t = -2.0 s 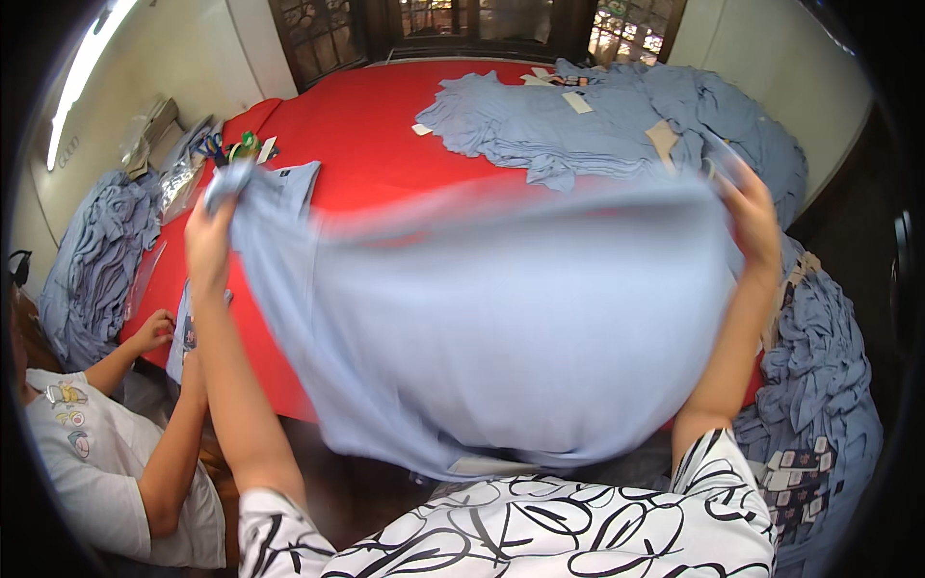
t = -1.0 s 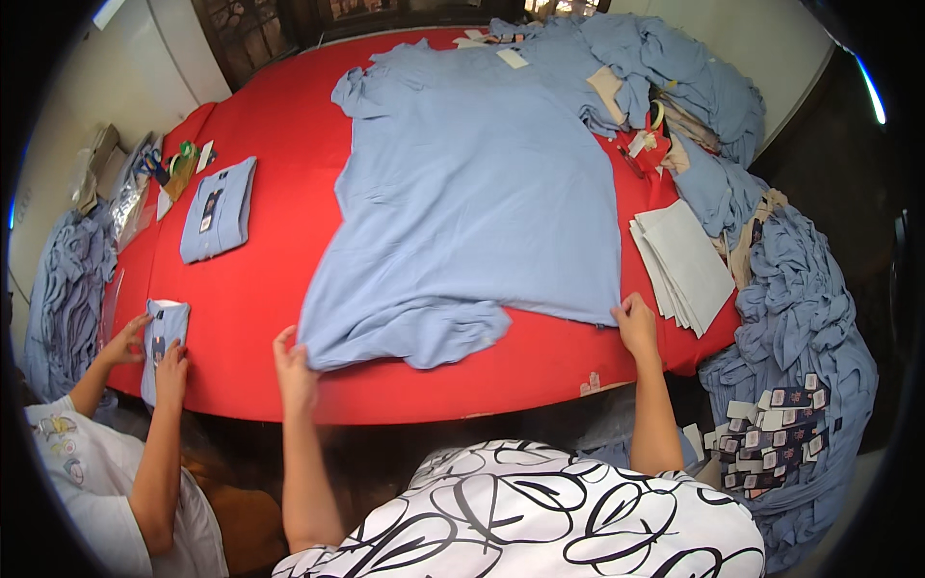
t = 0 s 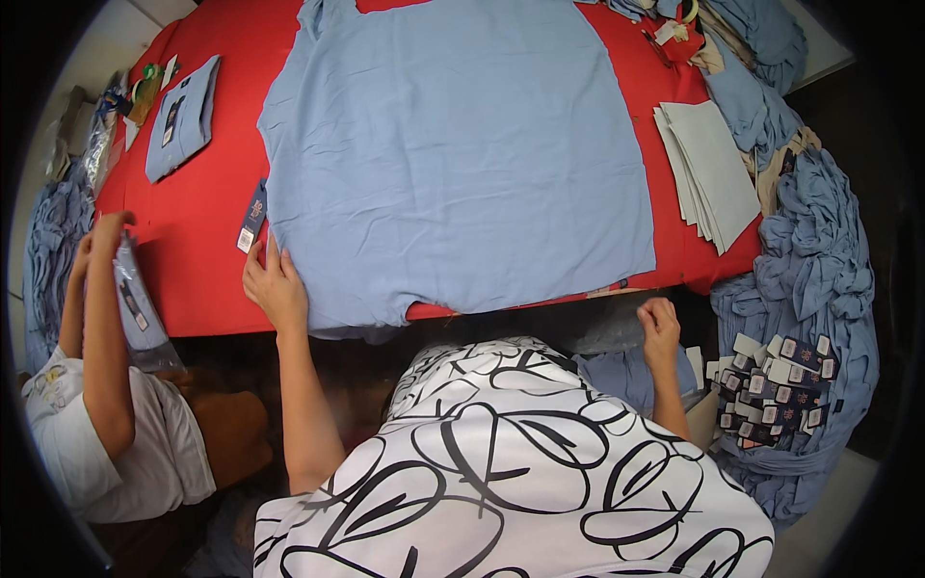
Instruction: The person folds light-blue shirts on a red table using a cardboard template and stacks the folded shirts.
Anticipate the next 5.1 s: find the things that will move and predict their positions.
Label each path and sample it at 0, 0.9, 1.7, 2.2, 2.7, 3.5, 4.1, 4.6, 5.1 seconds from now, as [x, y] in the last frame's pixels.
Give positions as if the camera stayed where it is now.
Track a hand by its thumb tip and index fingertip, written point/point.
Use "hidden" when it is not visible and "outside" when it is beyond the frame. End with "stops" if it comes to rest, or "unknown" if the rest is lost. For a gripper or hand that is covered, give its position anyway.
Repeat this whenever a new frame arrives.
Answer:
light-blue shirt: [455, 159] [472, 145] [367, 117] [351, 126] [260, 128] [260, 128] [260, 128] [257, 92] [371, 135]
cardboard sheet: [711, 171] [711, 171] [711, 171] [712, 159] [704, 152] [262, 178] [240, 165] [204, 172] [204, 172]
left hand: [285, 254]/[270, 235] [339, 235]/[326, 208] [261, 162]/[242, 164] [241, 120]/[241, 127] [251, 243]/[218, 227] [241, 258]/[232, 250] [296, 174]/[261, 159] [310, 171]/[267, 158] [274, 182]/[238, 162]
right hand: [641, 309]/[644, 311] [644, 322]/[649, 328] [697, 172]/[725, 163] [694, 196]/[705, 169] [704, 199]/[707, 180] [294, 122]/[280, 113] [296, 117]/[283, 113] [294, 52]/[301, 47] [293, 205]/[288, 179]

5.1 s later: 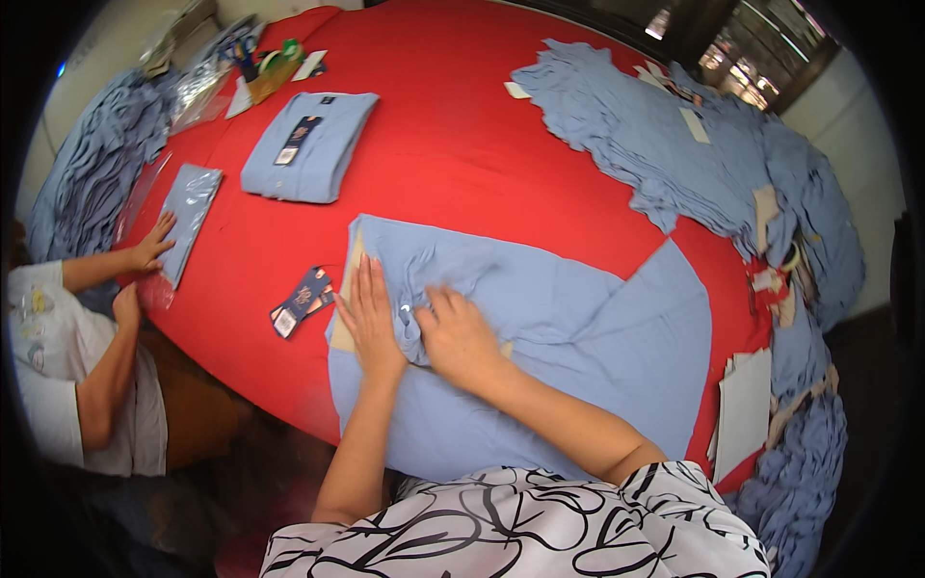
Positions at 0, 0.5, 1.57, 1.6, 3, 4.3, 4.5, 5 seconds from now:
light-blue shirt: [542, 347] [548, 365] [555, 376] [557, 381] [564, 383] [513, 315] [496, 299] [516, 314]
left hand: [403, 305]/[374, 263] [405, 300]/[415, 281] [394, 309]/[405, 296] [394, 311]/[403, 297] [386, 304]/[373, 275] [383, 271]/[371, 266] [396, 268]/[383, 266] [386, 267]/[375, 263]
right hand: [415, 343]/[418, 311] [682, 277]/[677, 259] [480, 369]/[466, 350] [480, 377]/[468, 358] [593, 380]/[608, 362] [573, 198]/[584, 187] [468, 127]/[488, 119] [589, 293]/[581, 283]

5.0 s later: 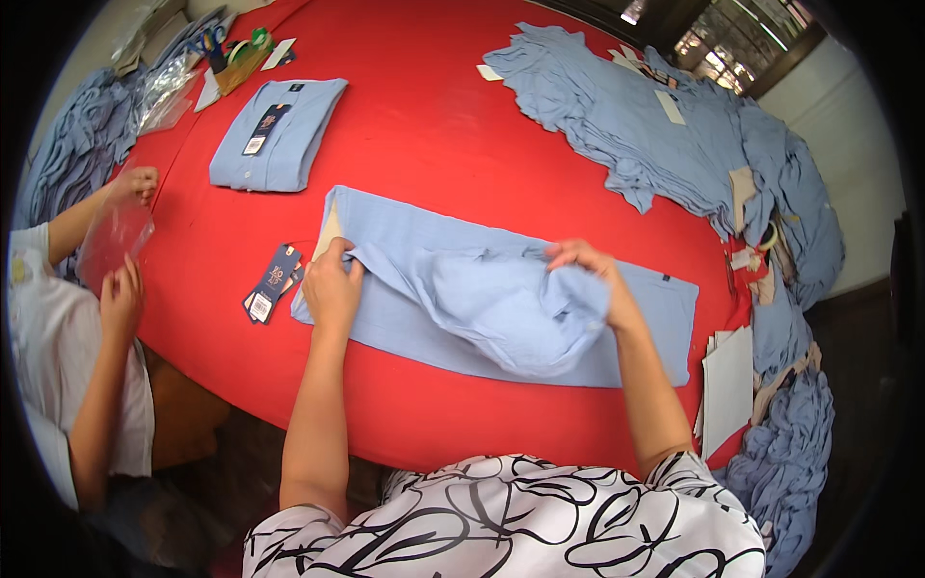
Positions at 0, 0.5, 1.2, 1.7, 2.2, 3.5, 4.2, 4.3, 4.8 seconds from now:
light-blue shirt: [491, 296] [514, 307] [473, 296] [469, 299] [448, 297] [488, 279] [490, 279] [492, 281] [501, 286]
left hand: [356, 257]/[345, 253] [341, 257]/[340, 249] [342, 253]/[339, 249] [345, 249]/[338, 242] [557, 339]/[536, 298] [462, 348]/[444, 347] [437, 348]/[416, 348] [439, 347]/[419, 351] [456, 337]/[430, 280]
right hand: [564, 273]/[556, 263] [605, 312]/[626, 286] [542, 329]/[562, 302] [600, 328]/[607, 338] [585, 327]/[569, 321] [496, 301]/[504, 261] [548, 350]/[552, 358] [548, 351]/[555, 355] [557, 372]/[556, 350]

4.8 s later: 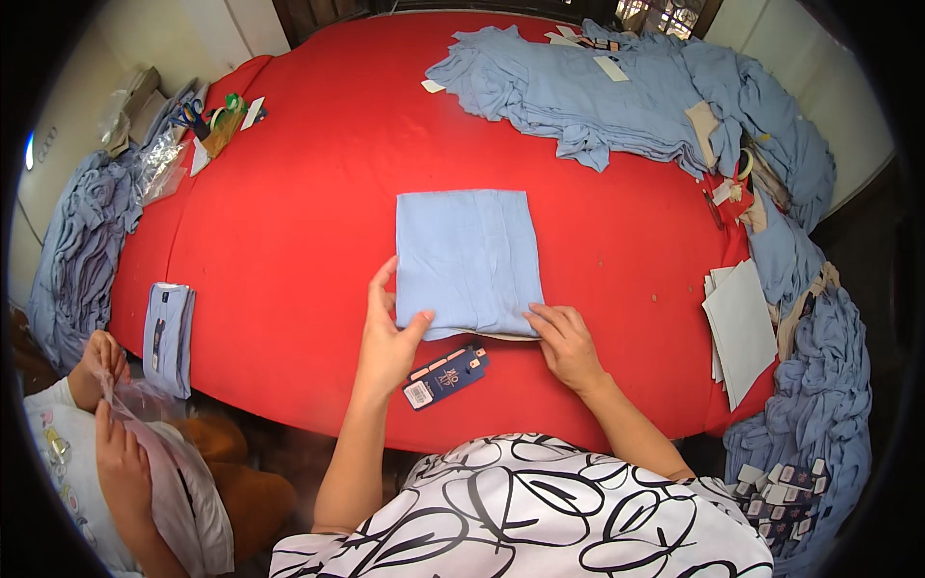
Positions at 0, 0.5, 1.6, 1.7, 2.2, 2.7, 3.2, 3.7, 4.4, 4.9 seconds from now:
light-blue shirt: [467, 263] [415, 278] [424, 289] [420, 289] [248, 207] [256, 177] stops
cardboard sheet: hidden [421, 189] [416, 203] [409, 205] hidden hidden hidden hidden hidden hidden
light-blue shirt: [572, 95] [572, 95] [572, 95] [572, 95] [572, 95] [575, 96] [445, 258] [491, 327] [518, 357] [528, 223]
left hand: [425, 310]/[396, 266] [344, 192]/[346, 191] [372, 251]/[357, 235] [367, 228]/[362, 211] [220, 153]/[229, 144] [421, 116]/[416, 133] [312, 243]/[315, 211] [334, 405]/[297, 388] [140, 220]/[134, 184] [461, 344]/[432, 359]
right hand: [540, 334]/[531, 311] [475, 188]/[467, 185] [473, 214]/[477, 211] [463, 210]/[466, 207] [368, 111]/[366, 104] [540, 149]/[549, 154] [585, 254]/[590, 246] [531, 252]/[520, 241] [840, 290]/[830, 293] [684, 300]/[693, 294]

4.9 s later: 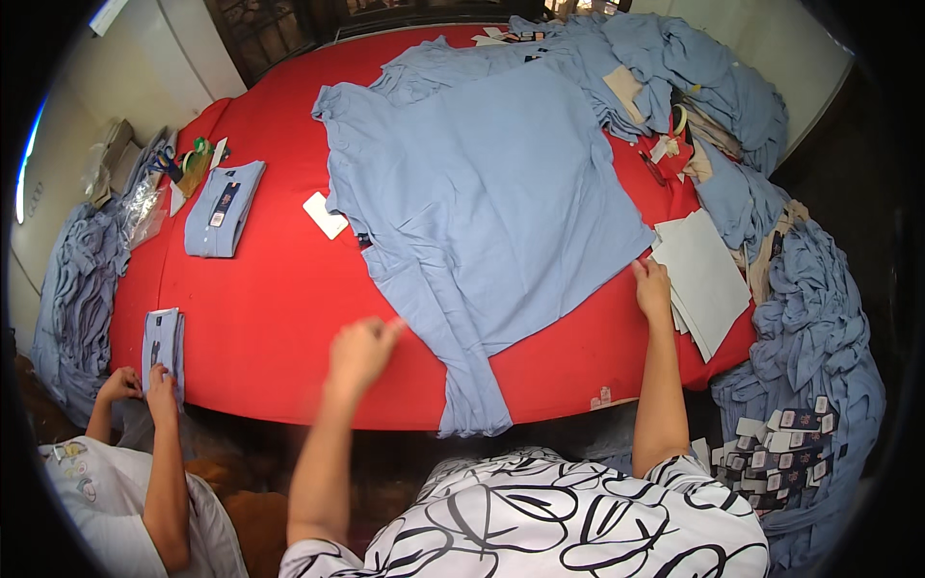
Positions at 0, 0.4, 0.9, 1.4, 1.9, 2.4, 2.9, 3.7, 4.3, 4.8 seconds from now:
light-blue shirt: [484, 217] [479, 209] [476, 286] [465, 296] [480, 304] [467, 295] stops
cardboard sheet: [702, 277] [702, 277] [702, 277] [702, 277] [702, 277] [702, 277] [702, 277] [403, 200] [345, 265] [342, 264]
left hand: [403, 320]/[383, 339] [381, 351]/[384, 357] [323, 368]/[319, 358] [289, 326]/[283, 310] [347, 180]/[338, 162] [316, 290]/[308, 269] [291, 341]/[276, 333] [300, 295]/[285, 283] [281, 323]/[268, 314] [352, 252]/[323, 235]
right hand: [633, 257]/[644, 251] [634, 254]/[637, 254] [608, 323]/[619, 305] [606, 258]/[613, 239] [557, 142]/[576, 129] [597, 307]/[616, 283] [684, 300]/[706, 284] [503, 153]/[496, 145] [353, 209]/[347, 205] [357, 211]/[348, 206]

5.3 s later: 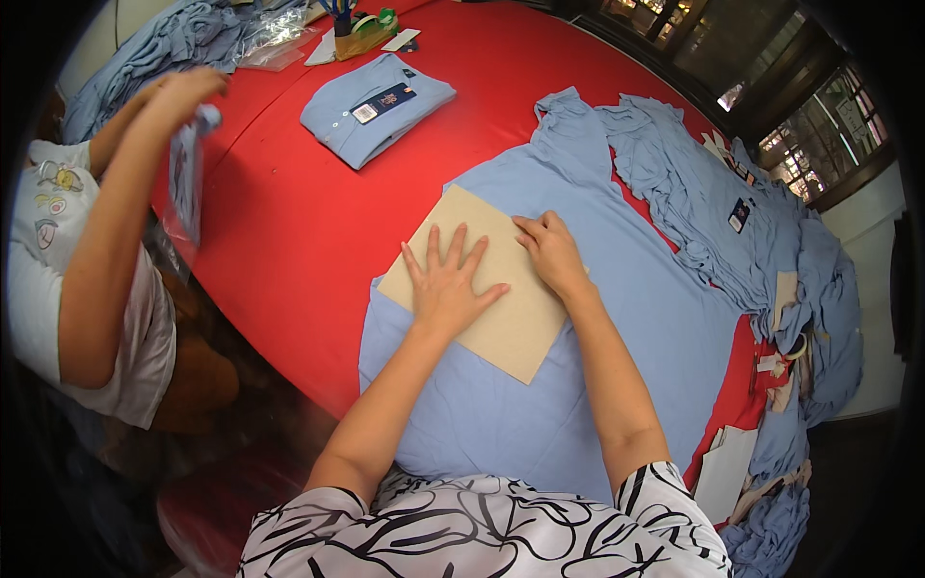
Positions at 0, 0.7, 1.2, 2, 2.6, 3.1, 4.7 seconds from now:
light-blue shirt: [564, 354] [569, 365] [545, 376] [561, 389] [550, 382] [554, 379] [573, 341]
cardboard sheet: [484, 282] [418, 256] [418, 256] [418, 256] [418, 256] [418, 256] hidden
left hand: [504, 287]/[482, 238] [491, 290]/[473, 244] [460, 267]/[465, 228] [455, 274]/[455, 272] [448, 272]/[449, 264] [453, 291]/[470, 275] [458, 231]/[442, 236]
right hand: [520, 238]/[518, 221] [562, 207]/[552, 190] [476, 291]/[467, 270] [700, 451]/[709, 438] [692, 387]/[710, 382] [554, 309]/[565, 289] [582, 300]/[591, 292]

